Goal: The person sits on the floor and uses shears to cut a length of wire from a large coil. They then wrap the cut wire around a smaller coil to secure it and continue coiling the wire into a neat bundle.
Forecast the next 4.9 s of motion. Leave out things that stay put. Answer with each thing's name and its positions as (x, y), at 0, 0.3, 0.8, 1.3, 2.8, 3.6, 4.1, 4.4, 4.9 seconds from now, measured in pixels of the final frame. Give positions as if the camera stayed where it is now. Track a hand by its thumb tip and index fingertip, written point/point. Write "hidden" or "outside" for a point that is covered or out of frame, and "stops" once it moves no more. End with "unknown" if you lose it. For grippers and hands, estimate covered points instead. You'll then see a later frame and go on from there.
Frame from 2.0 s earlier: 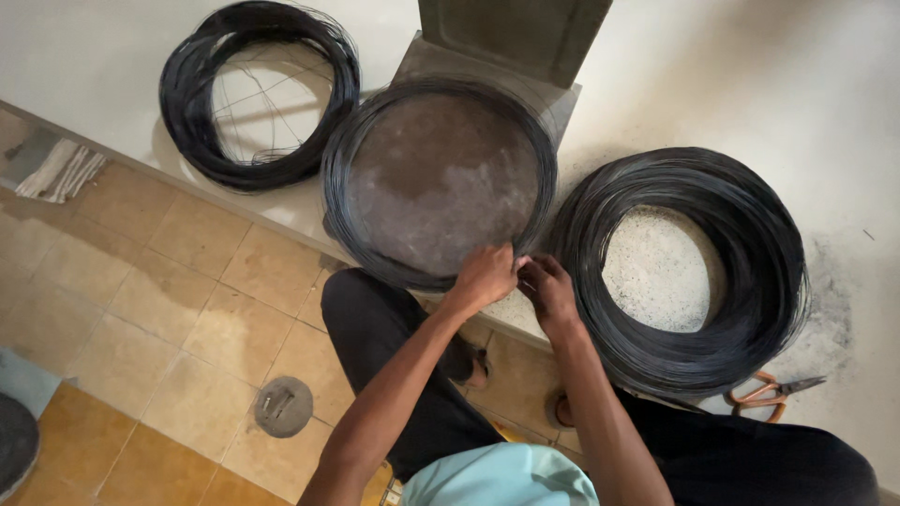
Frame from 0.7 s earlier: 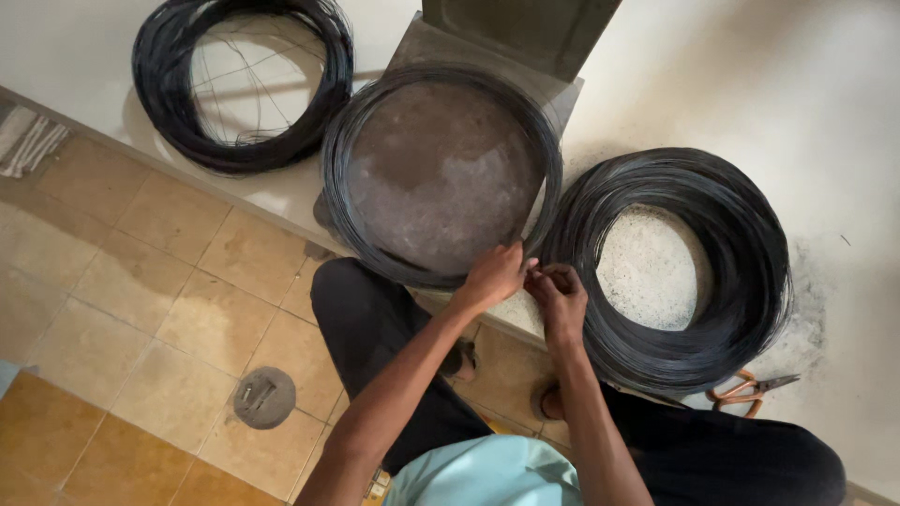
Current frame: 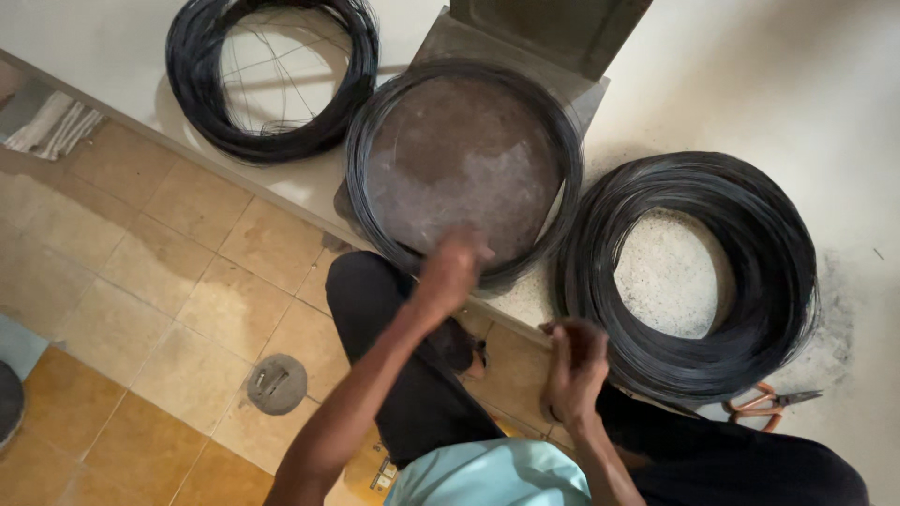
left hand: (468, 260)/(489, 252) (401, 174)/(396, 174) (435, 187)/(412, 159) (485, 282)/(504, 258) (494, 226)/(486, 225) (562, 173)/(571, 177) (408, 127)/(395, 110) (415, 136)/(415, 140) (436, 114)/(430, 92)
right hand: (560, 334)/(567, 325) (512, 383)/(505, 368) (583, 328)/(570, 331) (574, 309)/(573, 306) (525, 242)/(523, 240) (541, 248)/(538, 235) (506, 245)/(513, 235) (445, 289)/(454, 269) (500, 196)/(497, 190)

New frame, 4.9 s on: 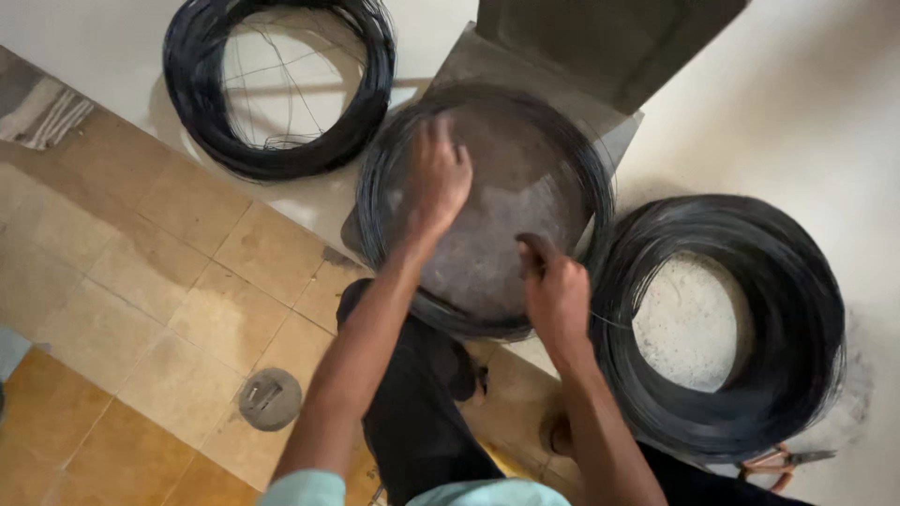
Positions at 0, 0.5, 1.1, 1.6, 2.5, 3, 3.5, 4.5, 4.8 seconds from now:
thin coil of black wire: (485, 211) (483, 217) (490, 206) (523, 267) (735, 436) outside (816, 412) (752, 403) (765, 401)
left hand: (456, 145)/(451, 119) (506, 116)/(500, 77) (507, 78)/(515, 67) (579, 138)/(555, 168) (856, 246)/outside outside (858, 411)/outside (722, 499)/(716, 454) (747, 484)/(740, 457)
right hand: (523, 248)/(519, 240) (569, 245)/(565, 229) (579, 227)/(589, 199) outside (845, 105)/(834, 83) outside outside (678, 366)/(680, 360) (693, 396)/(688, 389)

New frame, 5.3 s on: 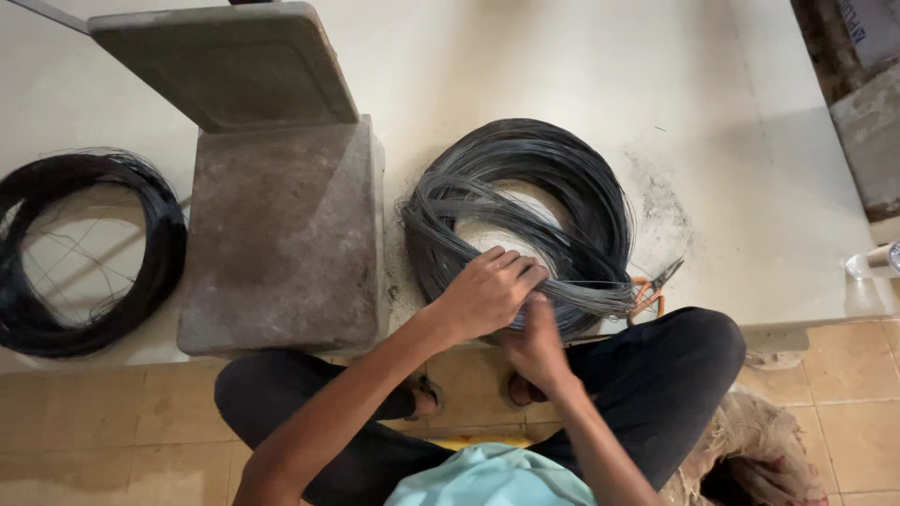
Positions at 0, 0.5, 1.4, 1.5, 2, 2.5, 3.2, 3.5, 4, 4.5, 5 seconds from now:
thin coil of black wire: (517, 253) (524, 255) (518, 247) (517, 247) (521, 240) (531, 224) (528, 252) (544, 212) (542, 176) (534, 179) (534, 178)
left hand: (546, 296)/(540, 277) (553, 302)/(555, 277) (539, 300)/(537, 291) (536, 295)/(538, 287) (536, 275)/(533, 270) (556, 246)/(557, 234) (526, 347)/(535, 335) (531, 328)/(538, 320) (525, 236)/(539, 222) (537, 237)/(534, 229) (535, 244)/(538, 232)
right hand: (497, 331)/(515, 294) (540, 343)/(536, 327) (557, 350)/(571, 366) (576, 364)/(591, 377) (596, 389)/(597, 376) (569, 402)/(583, 432) (620, 301)/(621, 280) (643, 275)/(642, 245) (556, 340)/(555, 334) (564, 375)/(571, 384) (553, 365)/(547, 393)

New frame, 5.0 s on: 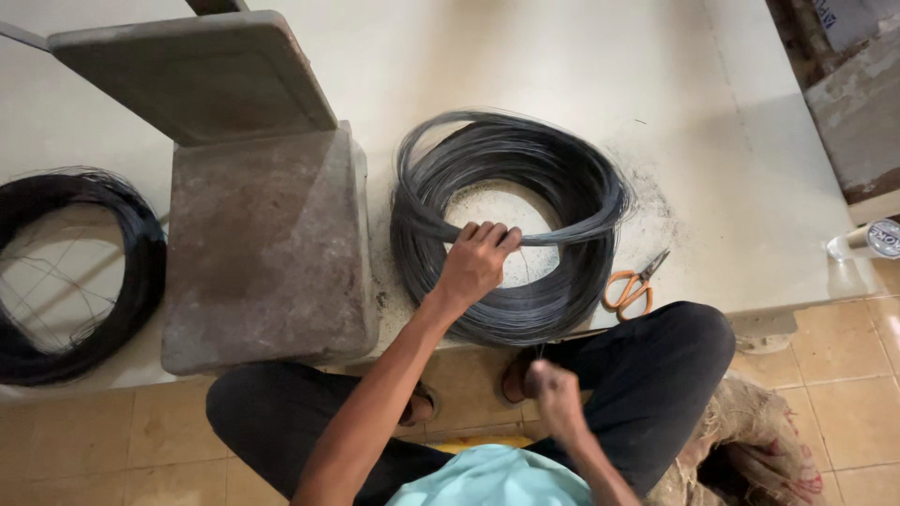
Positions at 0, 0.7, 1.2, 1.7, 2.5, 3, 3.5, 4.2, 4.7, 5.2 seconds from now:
thin coil of black wire: (510, 179) (510, 191) (511, 196) (509, 199) (507, 197) (509, 198) (506, 198) (508, 203) stops
left hand: (516, 244)/(518, 232) (512, 266)/(515, 257) (510, 277)/(518, 270) (509, 280)/(517, 275) (510, 276)/(516, 272) (515, 280)/(518, 272) (508, 281)/(515, 275) (510, 288)/(515, 281) (509, 290)/(511, 284) (507, 296)/(512, 290)
right hand: (540, 364)/(535, 392) (578, 240)/(578, 231) (576, 229)/(574, 221) (595, 229)/(593, 205) (583, 261)/(589, 252) (590, 257)/(594, 259) (604, 269)/(603, 263) (592, 253)/(596, 242) (636, 210)/(641, 210) (618, 206)/(612, 225)

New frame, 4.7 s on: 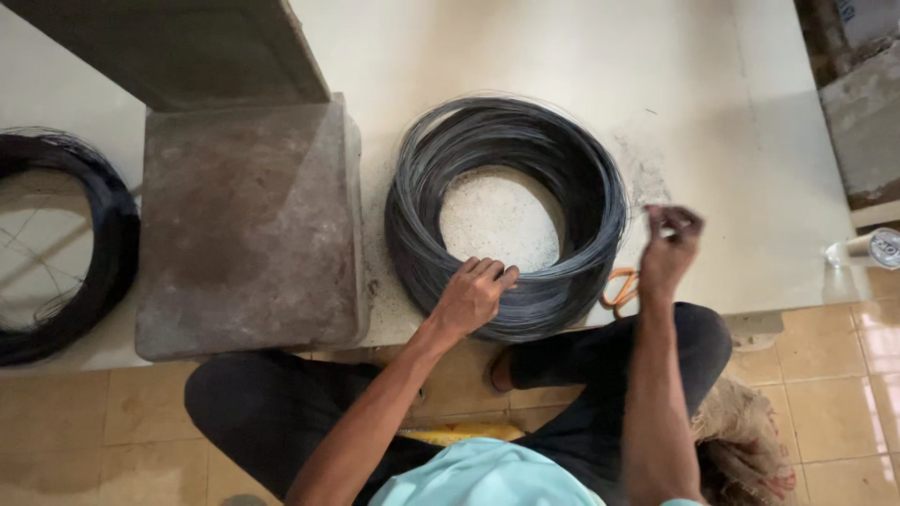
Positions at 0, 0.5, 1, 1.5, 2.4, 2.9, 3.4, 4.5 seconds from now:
left hand: (510, 284)/(512, 279) (507, 290)/(513, 284) (518, 312)/(517, 298) (503, 293)/(537, 267) (517, 297)/(529, 277) (521, 294)/(517, 261) (521, 296)/(508, 295) (509, 299)/(492, 276)
right hand: (647, 206)/(653, 206) (635, 206)/(627, 225) (450, 321)/(429, 322) outside (594, 243)/(601, 236) (521, 270)/(519, 277) (506, 260)/(503, 276) (501, 209)/(492, 227)

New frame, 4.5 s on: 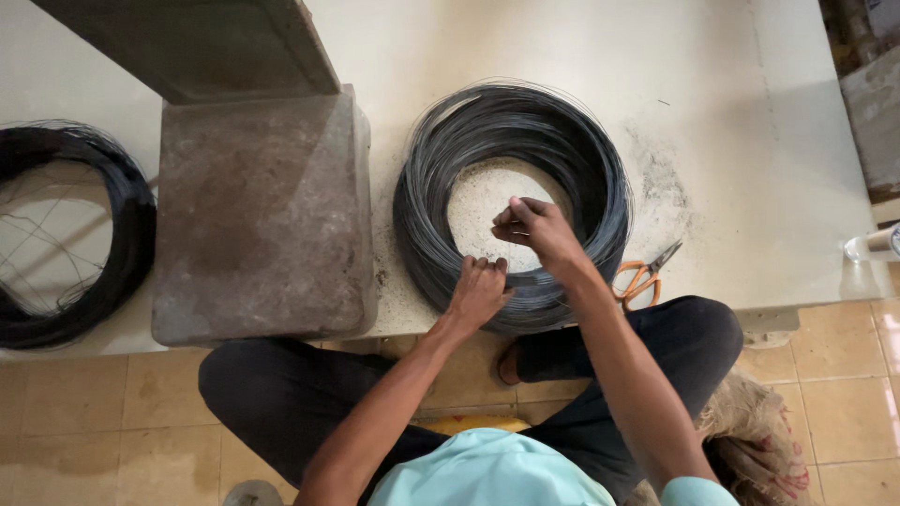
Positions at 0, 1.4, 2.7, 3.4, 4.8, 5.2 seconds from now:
thin coil of black wire: (516, 184) (520, 179) (517, 181) (518, 180) (519, 177) (524, 167)
left hand: (518, 290)/(501, 266) (513, 271)/(505, 277) (517, 285)/(529, 261) (516, 284)/(523, 266) (528, 276)/(529, 261) (526, 252)/(528, 235)
right hand: (510, 198)/(501, 216) (471, 346)/(475, 372) (572, 153)/(563, 158) (642, 102)/(665, 83) (505, 289)/(531, 239) (513, 292)/(512, 282)

